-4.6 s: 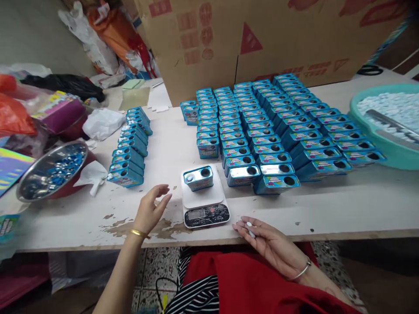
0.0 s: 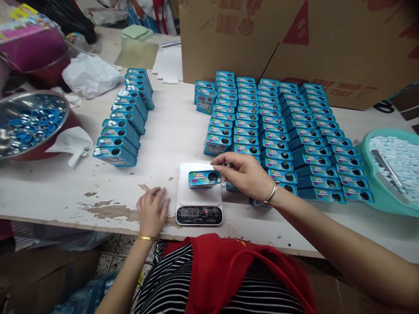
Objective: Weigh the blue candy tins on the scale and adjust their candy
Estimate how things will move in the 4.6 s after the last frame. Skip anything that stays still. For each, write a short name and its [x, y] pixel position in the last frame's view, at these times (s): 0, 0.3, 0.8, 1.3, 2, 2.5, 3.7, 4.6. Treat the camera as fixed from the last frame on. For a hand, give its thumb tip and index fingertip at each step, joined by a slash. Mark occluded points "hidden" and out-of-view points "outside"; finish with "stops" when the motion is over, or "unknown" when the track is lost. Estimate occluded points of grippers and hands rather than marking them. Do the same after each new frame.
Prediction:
right hand: [214, 167]/[212, 168] [214, 169]/[211, 171] [208, 172]/[206, 172] [234, 193]/[226, 192] [227, 198]/[223, 192] [218, 179]/[216, 178] [230, 190]/[226, 173] [242, 189]/[238, 176]

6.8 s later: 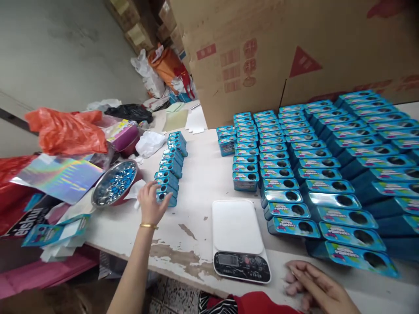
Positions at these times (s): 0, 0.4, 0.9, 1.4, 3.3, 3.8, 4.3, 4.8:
blue candy tin: [165, 197] [178, 200] [238, 213] stops
left hand: [172, 193]/[163, 186] [184, 206]/[183, 205] [251, 230]/[245, 214] [200, 221]/[199, 218] unknown
right hand: [295, 270]/[287, 269] [295, 271]/[290, 269] [300, 268]/[293, 266] [297, 267]/[297, 276] outside outside outside [242, 219]/[241, 218]

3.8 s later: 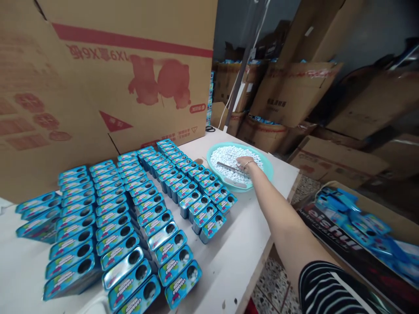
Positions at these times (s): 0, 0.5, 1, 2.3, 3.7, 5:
handful of white candies: hidden [215, 195] hidden hidden outside outside
right hand: [236, 155]/[236, 157] [199, 189]/[202, 191] outside outside outside outside

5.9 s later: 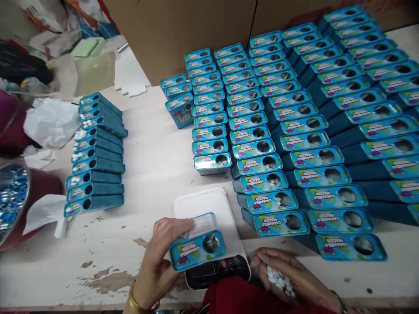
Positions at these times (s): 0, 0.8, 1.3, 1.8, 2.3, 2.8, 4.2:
blue candy tin: [196, 245] [209, 277] [205, 286] [149, 189] [179, 121] stops
blue candy tin: [94, 205] [94, 205] [94, 205] [94, 205] [94, 205] [91, 207] [203, 218]
handful of white candies: [280, 281] outside outside outside [259, 303] outside outside
left hand: [188, 254]/[191, 229] [187, 295]/[209, 289] [184, 294]/[204, 286] [157, 200]/[146, 186] [167, 129]/[157, 113] [95, 222]/[89, 221] [151, 278]/[150, 258]
right hand: [259, 251]/[253, 266] [254, 274]/[249, 286] [246, 276]/[247, 304] [246, 301]/[231, 284] [240, 273]/[228, 274] [241, 310]/[233, 306] outside

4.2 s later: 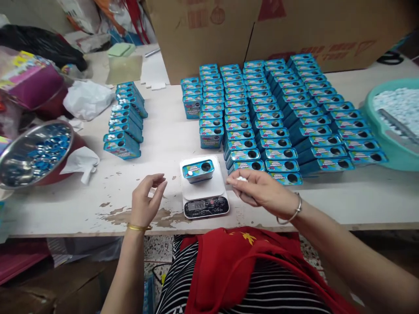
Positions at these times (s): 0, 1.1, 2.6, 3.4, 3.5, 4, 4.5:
left hand: [166, 183]/[165, 177] [171, 185]/[173, 180] [176, 178]/[177, 169] [214, 171]/[213, 166] [210, 168]/[209, 165] [170, 163]/[178, 161] [165, 170]/[171, 169]
right hand: [227, 180]/[230, 186] [201, 170]/[200, 161] [241, 199]/[241, 201] [240, 196]/[241, 201] [240, 196]/[241, 200] [240, 195]/[241, 197] [229, 180]/[230, 188]

